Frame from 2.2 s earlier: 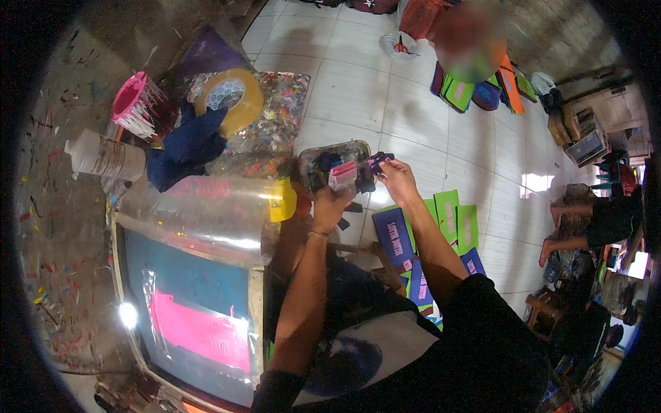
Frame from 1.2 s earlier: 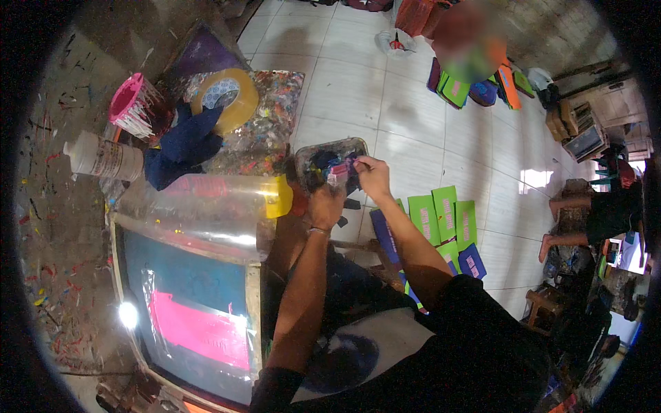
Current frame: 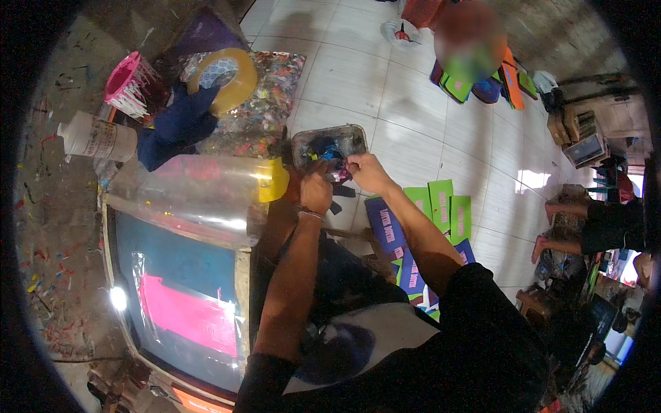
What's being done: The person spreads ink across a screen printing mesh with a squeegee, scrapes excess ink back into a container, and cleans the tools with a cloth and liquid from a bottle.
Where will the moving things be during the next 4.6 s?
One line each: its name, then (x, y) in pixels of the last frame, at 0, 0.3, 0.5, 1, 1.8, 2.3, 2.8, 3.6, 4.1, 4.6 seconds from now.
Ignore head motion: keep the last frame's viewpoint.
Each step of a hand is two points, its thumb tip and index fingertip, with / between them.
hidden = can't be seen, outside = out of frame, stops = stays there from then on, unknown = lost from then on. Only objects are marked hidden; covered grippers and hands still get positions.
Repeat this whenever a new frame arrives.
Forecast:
small squeegee with red blade: (337, 173) (340, 168) (339, 167) (339, 173) (328, 94) (290, 92) (296, 93) stops
small ink-stained dark rag: (345, 171) (356, 170) (371, 147) (349, 166) (394, 176) (383, 192) (386, 156) (316, 183) (313, 182) (342, 189)
left hand: (328, 181)/(323, 167) (330, 180)/(324, 163) (325, 179)/(329, 157) (333, 183)/(330, 165) (308, 121)/(310, 85) (284, 123)/(268, 92) (378, 192)/(369, 167) (317, 199)/(326, 189) (307, 186)/(316, 182) (341, 194)/(345, 200)
right hand: (350, 166)/(347, 165) (361, 170)/(357, 173) (374, 148)/(372, 148) (354, 164)/(353, 163) (395, 180)/(394, 181) (384, 196)/(384, 199) (392, 158)/(390, 155) (333, 189)/(332, 180) (334, 199)/(330, 189) (346, 183)/(346, 178)

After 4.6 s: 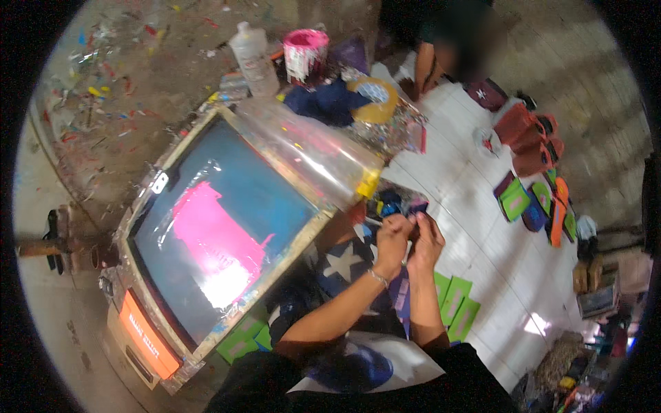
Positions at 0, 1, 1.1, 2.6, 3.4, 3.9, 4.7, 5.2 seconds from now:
small ink-stained dark rag: (413, 219) (442, 215) (438, 208) (418, 202) (414, 208) (418, 209) (415, 206) (421, 205)
translucent plastic solvent bottle: (255, 62) (256, 34) (237, 25) (406, 243) stops
left hand: (410, 222)/(410, 229) (252, 23)/(237, 15) (253, 15)/(238, 8) (422, 232)/(413, 230) (420, 235)/(412, 234) (424, 236)/(413, 231) (419, 238)/(409, 233) (421, 239)/(405, 232)
right hand: (419, 216)/(420, 213) (446, 210)/(448, 209) (449, 211)/(451, 209) (422, 205)/(422, 201) (421, 210)/(420, 208) (425, 209)/(425, 206) stops

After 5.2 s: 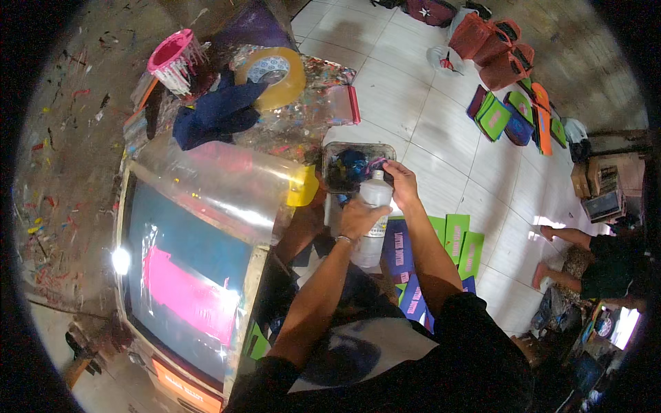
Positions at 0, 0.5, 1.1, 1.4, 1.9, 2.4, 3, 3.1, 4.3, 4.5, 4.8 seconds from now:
small squeegee with red blade: (343, 105) (343, 105) (343, 105) (343, 105) (343, 105) (343, 105) (367, 74) (389, 92) (352, 183) stops
small ink-stained dark rag: (378, 166) (387, 160) (382, 179) (390, 185) (391, 190) (389, 192) (408, 170) (398, 164) (362, 178) stops
translucent plastic solvent bottle: (372, 220) (383, 207) (40, 163) (110, 103) (140, 98) (151, 104) stops
left hand: (387, 209)/(369, 202) (401, 221)/(368, 187) (68, 117)/(58, 112) (114, 93)/(96, 101) (135, 91)/(121, 90) (306, 119)/(299, 78) (354, 98)/(339, 67) (399, 115)/(386, 101) (357, 193)/(348, 199) (358, 190)/(349, 200) (352, 195)/(345, 197)
right hand: (383, 165)/(383, 162) (399, 160)/(388, 159) (390, 172)/(385, 169) (397, 177)/(391, 174) (393, 183)/(389, 183) (395, 185)/(390, 182) (413, 163)/(406, 160) (406, 159)/(401, 155) (364, 174)/(366, 170) (369, 168)/(369, 167) (362, 173)/(364, 169)

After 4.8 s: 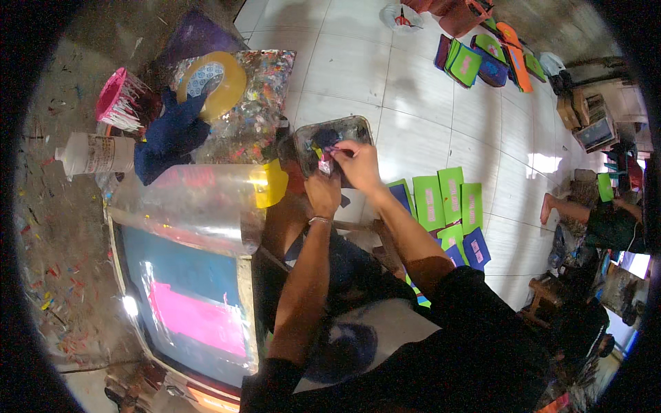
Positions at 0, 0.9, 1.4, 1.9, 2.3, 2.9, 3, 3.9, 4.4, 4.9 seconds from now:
small ink-stained dark rag: (335, 156) (329, 156) (327, 159) (328, 158) (327, 155) (326, 158) (325, 158) (333, 150) (357, 156) (340, 158)
left hand: (331, 176)/(324, 181) (329, 174)/(325, 181) (329, 175)/(322, 181) (329, 175)/(321, 182) (330, 176)/(327, 183) (329, 174)/(321, 185) (329, 174)/(322, 185) (329, 175)/(321, 182) (343, 172)/(341, 164) (342, 174)/(335, 160)
right hand: (333, 152)/(334, 148) (326, 155)/(330, 153) (326, 158)/(328, 154) (325, 162)/(330, 158) (321, 159)/(326, 154) (321, 161)/(326, 156) (318, 162)/(325, 158) (330, 153)/(334, 149) (353, 148)/(352, 147) (344, 154)/(345, 150)

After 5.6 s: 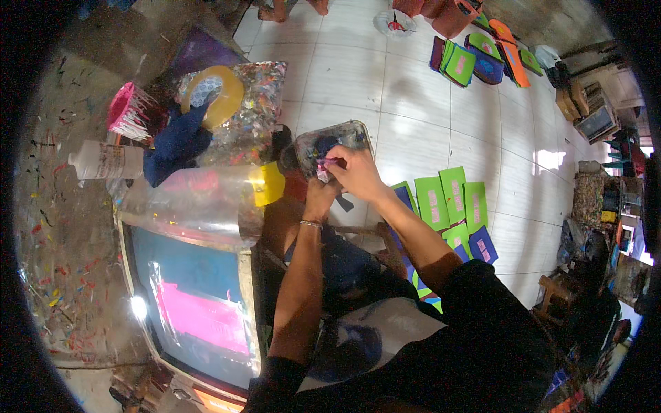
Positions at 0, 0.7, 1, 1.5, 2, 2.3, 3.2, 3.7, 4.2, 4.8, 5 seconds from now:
small ink-stained dark rag: (333, 163) (340, 161) (337, 157) (336, 159) (351, 138) (328, 150) (334, 153) (351, 152) (335, 156) (336, 148) (317, 161)
left hand: (341, 180)/(342, 172) (343, 181)/(341, 181) (339, 183)/(337, 186) (335, 185)/(334, 185) (341, 178)/(340, 164) (340, 175)/(340, 175) (342, 179)/(343, 176) (340, 180)/(343, 172) (337, 174)/(341, 166) (336, 175)/(332, 159) (328, 173)/(323, 156)
right hand: (331, 162)/(333, 157) (337, 164)/(335, 157) (339, 158)/(338, 153) (334, 158)/(333, 153) (351, 140)/(351, 134) (330, 153)/(332, 146) (337, 153)/(336, 146) (350, 147)/(347, 143) (336, 158)/(336, 151) (338, 147)/(336, 141) (321, 166)/(320, 159)

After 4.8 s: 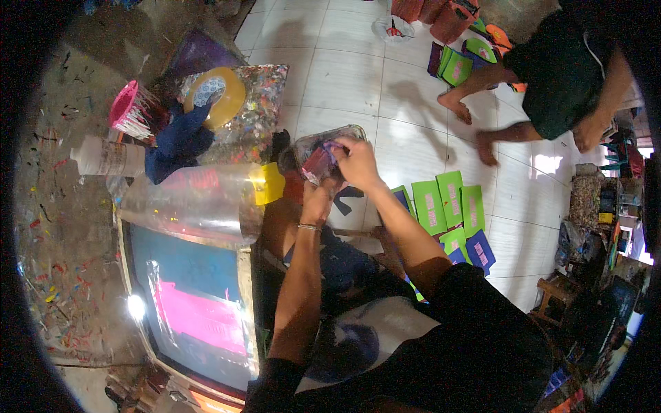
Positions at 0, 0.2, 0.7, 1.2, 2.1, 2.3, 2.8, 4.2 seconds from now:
small squeegee with red blade: (318, 166) (309, 171) (323, 176) (332, 171) (332, 169) (335, 168) (330, 165) (342, 148)
small ink-stained dark rag: (334, 151) (315, 162) (325, 166) (358, 129) (354, 187) (363, 147) (370, 119) hidden
left hand: (334, 177)/(330, 161) (326, 175)/(321, 158) (340, 180)/(343, 167) (339, 180)/(332, 161) (326, 184)/(320, 165) (329, 183)/(322, 165) (324, 182)/(318, 172) (343, 166)/(341, 153)
right hand: (335, 149)/(333, 143) (319, 168)/(318, 161) (334, 163)/(328, 160) (362, 125)/(359, 123) (361, 176)/(356, 173) (367, 142)/(363, 141) (368, 120)/(366, 115) (168, 125)/(170, 112)

